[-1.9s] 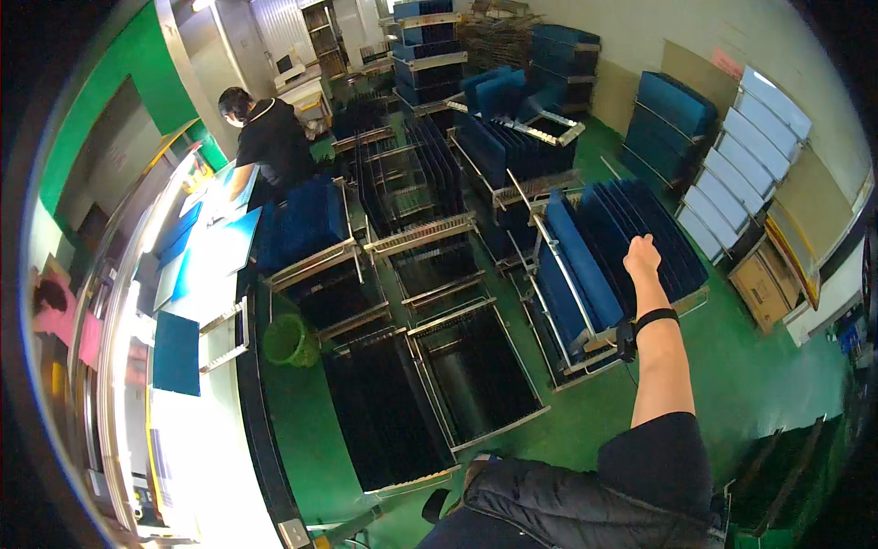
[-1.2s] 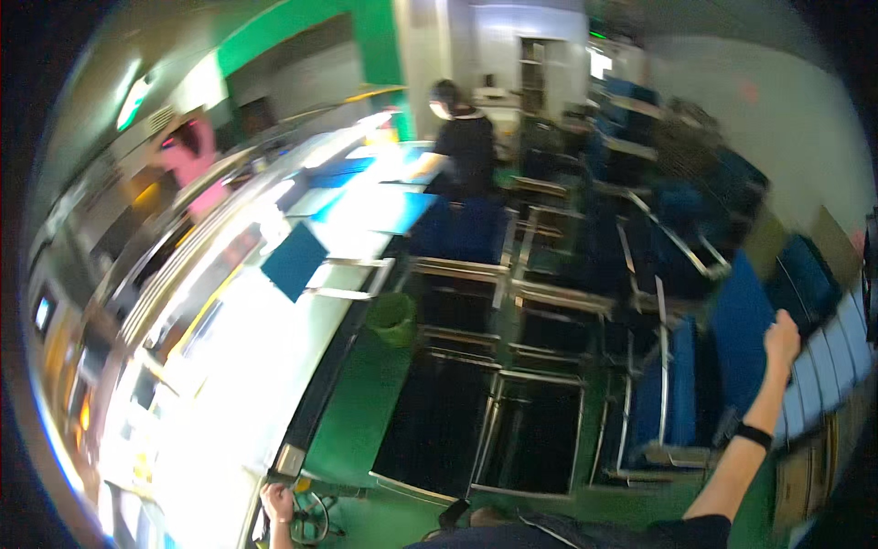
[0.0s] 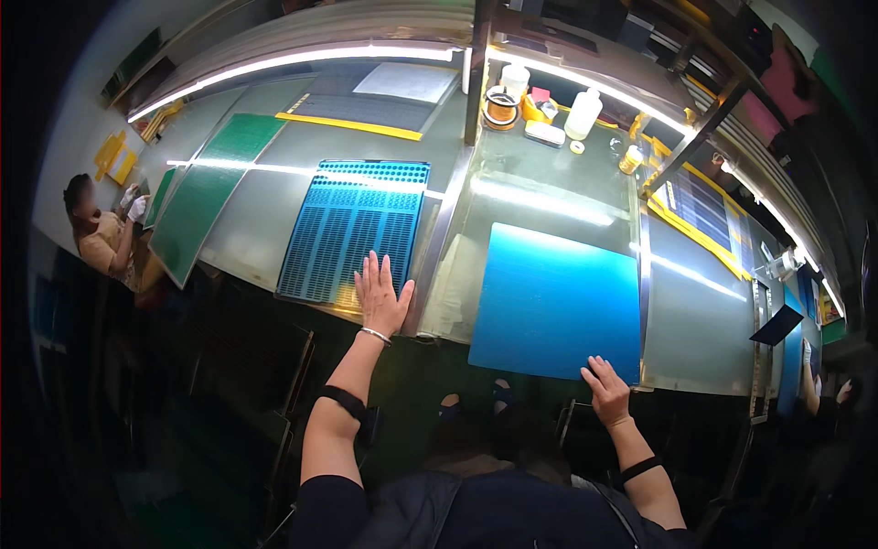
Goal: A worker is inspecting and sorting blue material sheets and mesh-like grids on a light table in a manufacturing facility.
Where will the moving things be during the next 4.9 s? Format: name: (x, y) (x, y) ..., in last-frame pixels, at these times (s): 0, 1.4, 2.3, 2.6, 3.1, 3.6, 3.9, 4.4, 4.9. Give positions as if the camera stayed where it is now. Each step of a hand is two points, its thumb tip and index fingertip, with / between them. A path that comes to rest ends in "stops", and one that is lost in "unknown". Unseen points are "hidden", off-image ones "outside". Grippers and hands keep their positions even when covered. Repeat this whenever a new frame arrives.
clear film with black grid pattern: (354, 233) (354, 233) (354, 233) (354, 233) (354, 233) (354, 233) (354, 233) (302, 282) (269, 119)
left hand: (408, 283)/(385, 256) (404, 302)/(391, 278) (401, 360)/(399, 326) (394, 359)/(393, 327) (390, 355)/(386, 323) (394, 352)/(390, 341) (404, 344)/(407, 333) (448, 334)/(446, 330) (409, 266)/(394, 245)
right hand: (598, 380)/(586, 369) (568, 367)/(563, 358) (606, 366)/(595, 357) (605, 366)/(590, 352) (602, 362)/(593, 349) (550, 334)/(546, 314) (447, 294)/(420, 262) (430, 257)/(428, 255) (451, 115)/(420, 109)

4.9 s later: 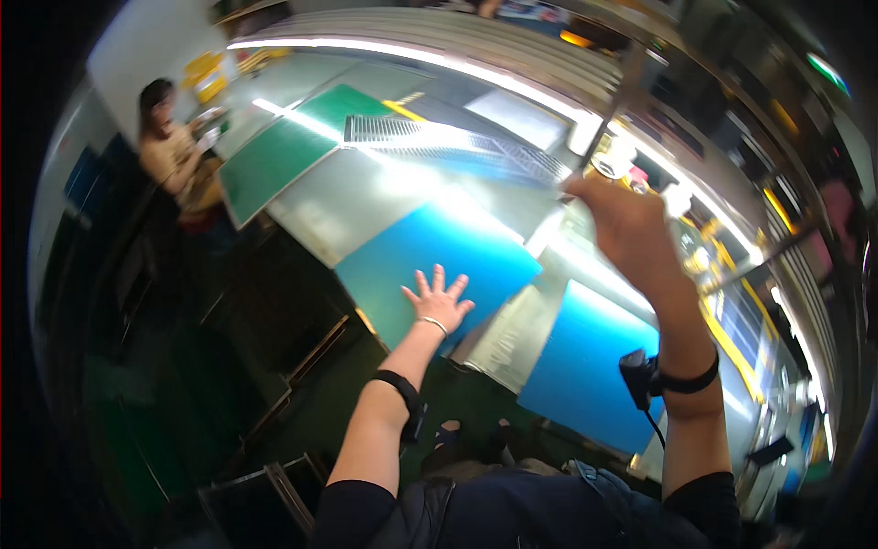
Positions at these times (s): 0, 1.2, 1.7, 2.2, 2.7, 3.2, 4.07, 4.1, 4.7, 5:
clear film with black grid pattern: (453, 148) (610, 368) (607, 372) stops
left hand: (471, 302)/(463, 277) (528, 378)/(544, 350) (516, 397)/(544, 366) (511, 404)/(543, 367) (505, 403)/(536, 363) (504, 406)/(532, 367) (506, 404)/(517, 383) (508, 404)/(517, 384) (566, 309)/(570, 288) (566, 297)/(569, 280)
right hand: (593, 203)/(571, 187) (652, 426)/(659, 417) (651, 431)/(655, 424) (650, 432)/(654, 424) (663, 417)/(667, 403) (665, 357)/(668, 342) (658, 358)/(667, 344) (659, 359)/(668, 346) (650, 377)/(674, 361) (627, 453)/(667, 419)

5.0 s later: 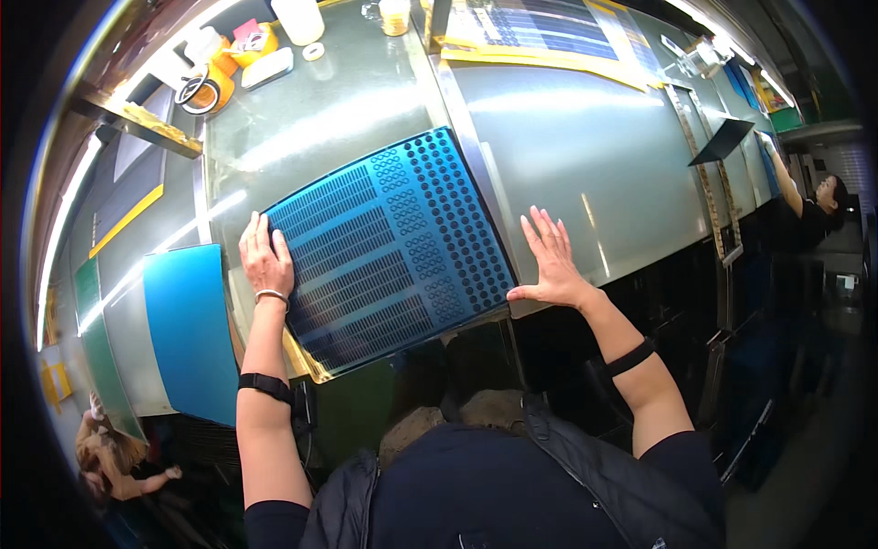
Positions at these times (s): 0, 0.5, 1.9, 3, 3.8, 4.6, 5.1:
plain blue sheet: (384, 254) (384, 254) (346, 290) (165, 338) (337, 257) (332, 254) (356, 265)
plain blue sheet: (189, 329) (189, 329) (189, 329) (370, 315) (469, 359) stops
clear film with black grid pattern: (384, 254) (384, 254) (344, 298) hidden (341, 251) (331, 247) (356, 265)
left hand: (276, 232)/(263, 214) (275, 234)/(265, 217) (191, 403)/(203, 402) (227, 405)/(227, 401) (409, 374)/(395, 363) (409, 353)/(402, 351) (398, 390)/(389, 390)
right hand: (509, 297)/(527, 218) (511, 299)/(514, 229) (618, 252)/(627, 227) (383, 286)/(377, 246) (420, 271)/(402, 269) (401, 317)/(390, 296) (396, 343)/(393, 327)

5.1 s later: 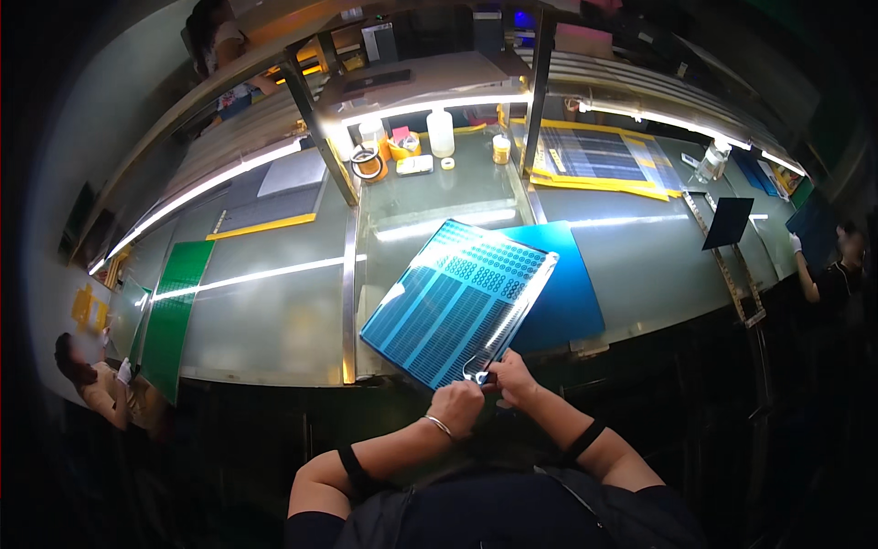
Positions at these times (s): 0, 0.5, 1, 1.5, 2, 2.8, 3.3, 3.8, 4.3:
plain blue sheet: (460, 302) (447, 310) (584, 331) hidden hidden hidden hidden outside outside
clear film with black grid pattern: (460, 302) (450, 311) (455, 287) (574, 333) hidden hidden hidden hidden hidden
left hand: (474, 393)/(467, 393) (466, 381)/(461, 379) (358, 262)/(360, 267) (584, 372)/(584, 360) (658, 447)/(656, 436) (660, 454)/(659, 444) (658, 450)/(659, 440) (664, 409)/(665, 394) (404, 273)/(408, 255)
right hand: (480, 360)/(479, 350) (472, 366)/(473, 357) (639, 401)/(646, 374) unknown

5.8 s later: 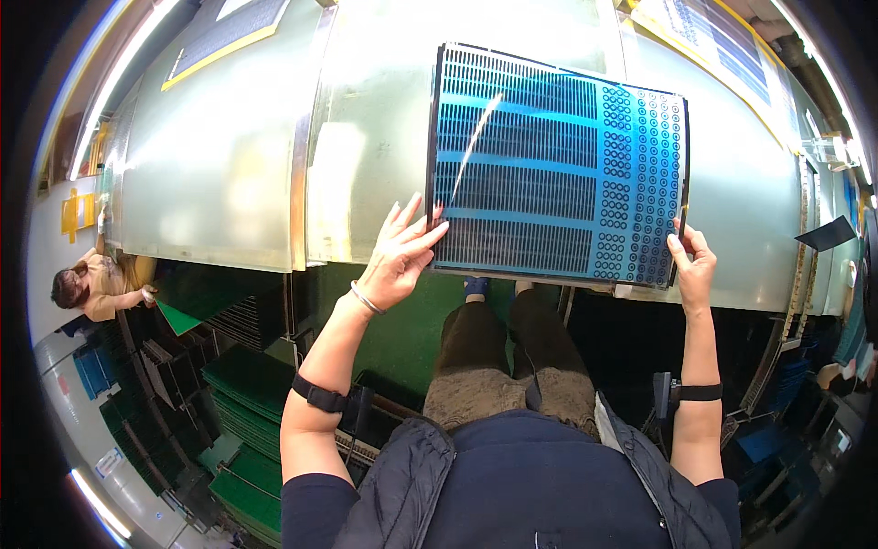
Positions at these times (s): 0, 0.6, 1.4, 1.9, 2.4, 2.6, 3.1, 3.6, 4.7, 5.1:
plain blue sheet: (560, 167) (560, 167) (560, 167) (560, 167) (560, 167) (560, 167) (560, 167) (560, 167) (568, 223) hidden
clear film with black grid pattern: (560, 165) (567, 163) (543, 175) (540, 174) (549, 177) (549, 177) (549, 177) (549, 177) (556, 213) hidden
left hand: (424, 256)/(450, 225) (434, 259)/(456, 221) (423, 270)/(438, 232) (416, 268)/(424, 222) (469, 107)/(446, 71) (455, 99)/(438, 69) (453, 100)/(437, 69) (470, 106)/(439, 60) (370, 243)/(390, 237) unknown
right hand: (672, 237)/(674, 220) (678, 240)/(682, 223) (656, 121)/(655, 103) (644, 123)/(644, 104) (646, 127)/(665, 106) (632, 171)/(661, 128) (635, 283)/(679, 215) (640, 131)/(659, 103) (628, 287)/(612, 280) unknown

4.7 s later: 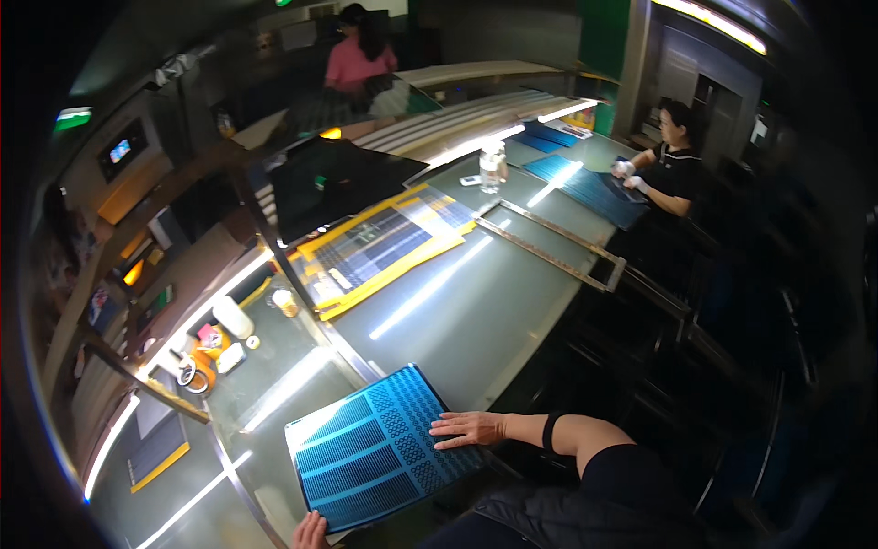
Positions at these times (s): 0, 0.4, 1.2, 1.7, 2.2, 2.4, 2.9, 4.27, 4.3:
plain blue sheet: (384, 450) (239, 238) (334, 112) (332, 108) (332, 108) (332, 108) hidden hidden hidden
clear film with black grid pattern: (384, 450) (239, 238) (334, 112) (332, 108) (332, 108) (332, 108) hidden hidden hidden
blue patterned sheet with grid film: (340, 181) (340, 181) (340, 181) (343, 189) (407, 218) (474, 286) (371, 488) (253, 511) (254, 513)
left hand: (319, 530)/(323, 520) (191, 542)/(168, 548) (316, 528)/(311, 522) (329, 528)/(323, 522) (335, 529)/(331, 524) (371, 527)/(363, 512) outside/(369, 541) outside outside
right hand: (459, 438)/(437, 447) (360, 214)/(366, 212) (350, 111)/(348, 133) (401, 185)/(413, 200) (464, 242)/(466, 224) (564, 331)/(567, 306) (445, 525)/(439, 521) (287, 521)/(272, 518) (285, 520)/(271, 516)

